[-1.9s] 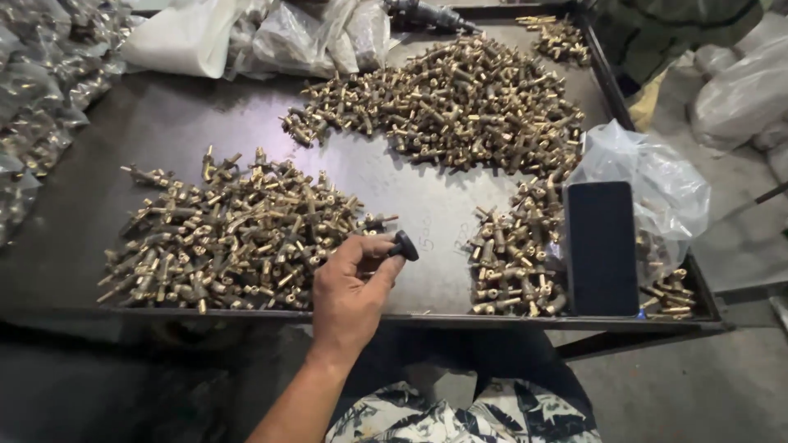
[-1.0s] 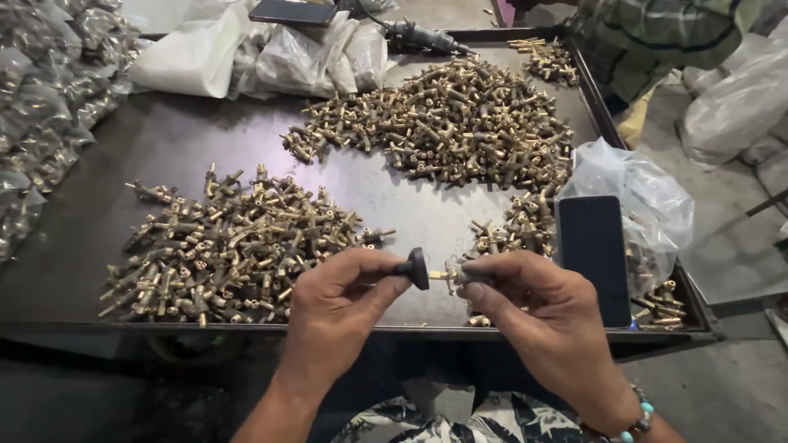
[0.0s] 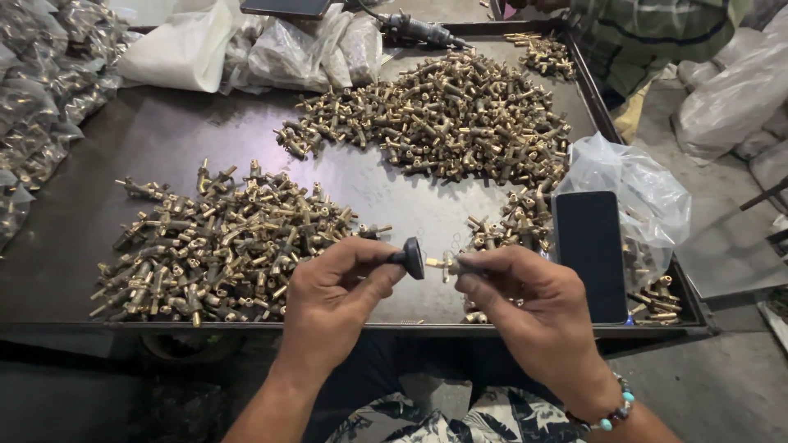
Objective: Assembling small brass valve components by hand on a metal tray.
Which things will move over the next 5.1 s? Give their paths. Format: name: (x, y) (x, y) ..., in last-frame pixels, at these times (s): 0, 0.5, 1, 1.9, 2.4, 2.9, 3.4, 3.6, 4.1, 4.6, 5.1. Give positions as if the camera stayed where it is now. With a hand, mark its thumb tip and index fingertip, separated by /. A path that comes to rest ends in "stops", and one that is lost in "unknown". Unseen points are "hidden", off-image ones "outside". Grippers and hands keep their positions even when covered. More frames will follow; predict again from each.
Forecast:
black round knob tool: (411, 258) (429, 280) (440, 295) (394, 276) (399, 283) (412, 269) (428, 280) (423, 289) (429, 300) (404, 298) (414, 294)
small brass valve: (453, 266) (455, 277) (467, 298) hidden hidden hidden hidden hidden hidden hidden hidden
small brass valve: hidden hidden hidden hidden (456, 247) (442, 266) (452, 281) (446, 285) (457, 295) (429, 290) (439, 287)
left hand: (400, 272)/(400, 260) (416, 289)/(417, 273) (427, 303)/(424, 287) (385, 291)/(379, 280) (390, 295)/(382, 284) (400, 280)/(400, 268) (414, 290)/(414, 273) (408, 289)/(412, 283) (414, 309)/(411, 294) (392, 314)/(383, 302) (402, 309)/(394, 297)
right hand: (464, 290)/(461, 269) (467, 294)/(463, 273) (475, 294)/(467, 286) (478, 218)/(481, 209) (449, 250)/(456, 240) (457, 278)/(446, 265) (466, 290)/(455, 274) (458, 297)/(452, 279) (466, 294)/(459, 296) (433, 283)/(432, 288) (448, 279)/(445, 283)

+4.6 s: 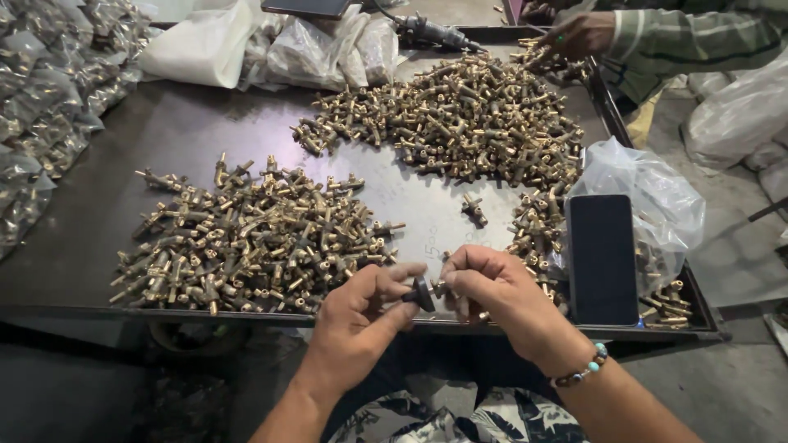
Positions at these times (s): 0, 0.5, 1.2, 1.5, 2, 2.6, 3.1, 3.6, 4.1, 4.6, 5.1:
black round knob tool: (422, 294) (433, 290) (408, 295) (407, 279) (431, 273) (441, 285) (446, 299) (460, 303) (446, 292) (426, 283) (425, 265)
small brass valve: (446, 287) (456, 285) (436, 222) hidden hidden hidden hidden hidden hidden hidden hidden
small brass valve: (457, 260) (457, 260) (457, 260) (453, 256) (469, 268) (468, 288) (469, 299) (481, 303) (498, 283) hidden hidden
small brass valve: (474, 212) (474, 212) (474, 212) (474, 212) (474, 212) (474, 212) (474, 212) (474, 212) (474, 212) (484, 214) (471, 254)
left hand: (410, 309)/(402, 297) (420, 304)/(413, 293) (396, 306)/(394, 284) (399, 290)/(394, 284) (419, 286)/(418, 276) (429, 297)/(428, 283) (432, 299)/(436, 291) (443, 315)/(441, 298) (433, 309)/(424, 295) (416, 297)/(408, 287) (416, 279)/(413, 266)
right hand: (451, 280)/(449, 285) (465, 277)/(463, 281) (472, 223)/(461, 203) (444, 257)/(463, 244) (484, 263)/(476, 260) (487, 291)/(475, 280) (477, 313)/(473, 296) (489, 296)/(477, 297) (513, 273)/(507, 277) (473, 222)/(489, 187) (487, 252)/(475, 242)

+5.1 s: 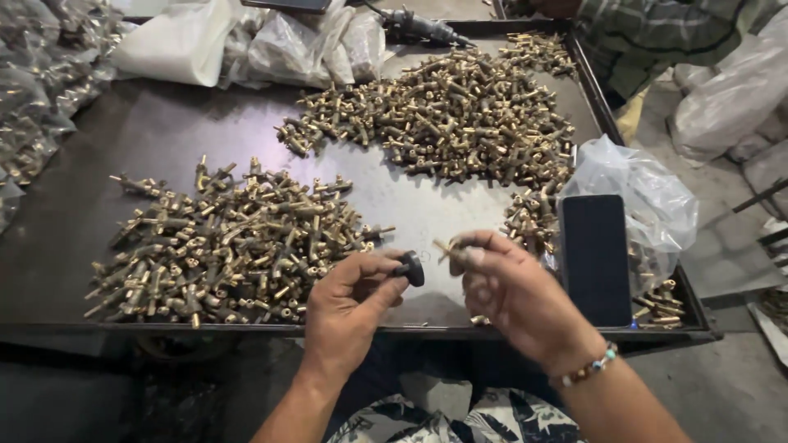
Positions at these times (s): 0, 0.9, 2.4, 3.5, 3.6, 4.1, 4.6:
black round knob tool: (411, 268) (436, 292) (415, 275) (434, 287) (439, 283) (448, 282) (412, 284)
small brass valve: (458, 255) (462, 292) hidden hidden hidden hidden hidden
small brass valve: hidden hidden (462, 253) (463, 285) (466, 282) (475, 279) (338, 221)
left hand: (402, 282)/(398, 269) (421, 294)/(423, 286) (405, 287)/(402, 279) (419, 284)/(423, 278) (425, 288)/(429, 277) (430, 295)/(420, 289) (404, 299)/(399, 280)
right hand: (474, 253)/(462, 242) (469, 301)/(460, 285) (466, 270)/(467, 257) (470, 298)/(465, 282) (472, 296)/(468, 281) (484, 271)/(479, 276) (376, 210)/(368, 194)

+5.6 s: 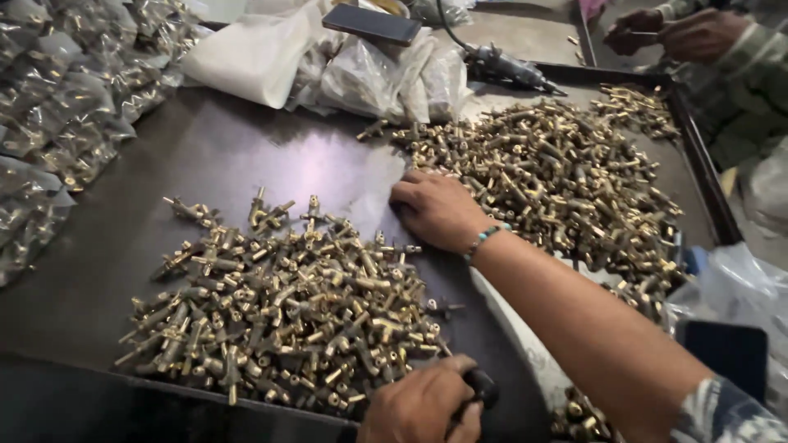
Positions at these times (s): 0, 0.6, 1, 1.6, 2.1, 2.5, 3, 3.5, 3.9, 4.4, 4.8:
black round knob tool: (480, 388) (503, 404) (512, 413) (497, 404) (490, 388) (534, 406) (544, 428) (545, 434) (509, 406) (500, 409) (509, 391)
handful of brass valves: (425, 187) (571, 305) (585, 354) hidden hidden hidden hidden hidden hidden hidden hidden
small brass valve: hidden hidden hidden (516, 375) (559, 380) (562, 400) (563, 425) (566, 430) (611, 368) hidden hidden
small brass valve: hidden hidden hidden hidden hidden (557, 372) (557, 372) (557, 372) (557, 372) (523, 332) (548, 398)
left hand: (471, 404)/(458, 392) (493, 418)/(488, 386) (500, 427)/(491, 403) (488, 416)/(476, 400) (474, 399)/(470, 382) (514, 415)/(512, 395) (525, 438)/(526, 415) outside/(529, 425) (499, 425)/(492, 410) (490, 420)/(483, 400) (493, 402)/(492, 384)
right hand: (402, 211)/(396, 201) (517, 330)/(515, 314) (540, 383)/(530, 345) (519, 390)/(525, 366) (591, 396)/(574, 367) (588, 411)/(567, 396) (578, 436)/(559, 417) (579, 428)/(565, 436) (622, 365)/(594, 372) (528, 338)/(532, 327) (554, 419)/(548, 393)

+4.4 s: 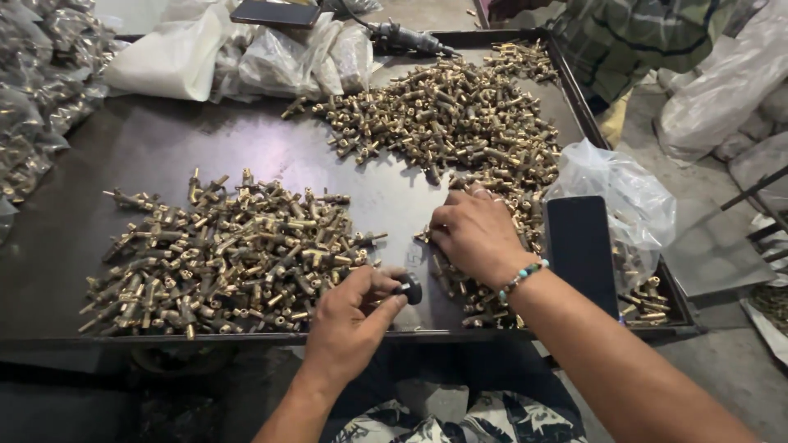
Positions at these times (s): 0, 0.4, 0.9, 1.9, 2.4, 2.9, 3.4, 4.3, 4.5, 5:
black round knob tool: (409, 289) (411, 271) (423, 290) (431, 290) (410, 281) (409, 281) (411, 269) (424, 291) (429, 293) (434, 291)
small brass valve: (432, 235) (443, 271) (444, 286) (453, 285) (512, 258) hidden hidden hidden hidden hidden
small brass valve: hidden hidden hidden hidden (446, 278) (446, 278) (453, 272) (450, 290) (453, 291) (490, 273)
left hand: (401, 299)/(394, 286) (399, 281)/(397, 268) (406, 292)/(411, 282) (418, 305)/(411, 294) (404, 289)/(397, 282) (401, 291)/(393, 282) (400, 278)/(398, 267) (410, 286)/(414, 282) (416, 294)/(418, 285) (423, 302)/(414, 295)
right hand: (435, 238)/(439, 230) (446, 282)/(442, 266) (449, 298)/(442, 282) (461, 280)/(459, 283) (509, 254)/(500, 254) (443, 258)/(450, 247) (451, 286)/(459, 272) (459, 300)/(453, 283) (462, 302)/(456, 285) (495, 268)/(486, 269)

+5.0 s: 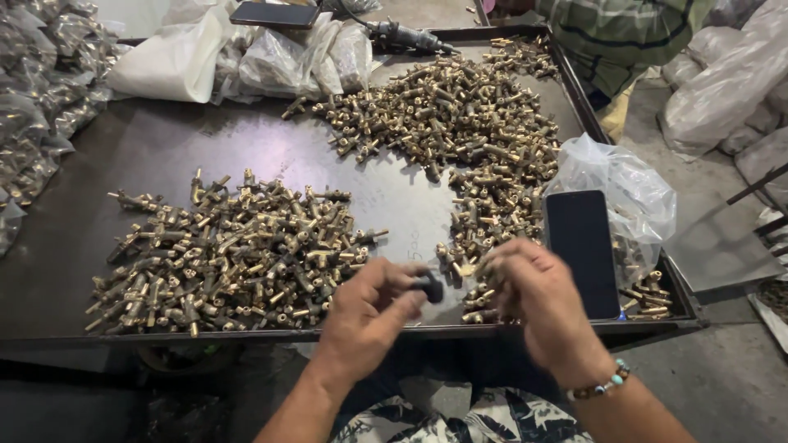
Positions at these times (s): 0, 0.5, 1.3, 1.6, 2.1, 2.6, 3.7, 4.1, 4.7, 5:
black round knob tool: (430, 287) (417, 287) (399, 264) (410, 265) (420, 273) (421, 275) (410, 276) (408, 274) (412, 275) (419, 279)
small brass valve: hidden hidden hidden hidden hidden hidden (442, 244) (450, 263) (439, 276) (441, 280)
left hand: (418, 299)/(409, 292) (410, 296)/(400, 291) (389, 272)/(386, 260) (395, 275)/(392, 263) (405, 284)/(404, 272) (411, 289)/(408, 274) (401, 286)/(391, 278) (399, 285)/(395, 274) (398, 281)/(400, 267) (403, 285)/(403, 272)
right hand: (491, 263)/(481, 265) (450, 254)/(435, 245) (453, 260)/(447, 248) (452, 265)/(440, 264) (449, 272)/(437, 271) (450, 271)/(445, 282) (442, 251)/(447, 234) (451, 278)/(459, 263) (440, 291)/(435, 276) (440, 294)/(437, 274)

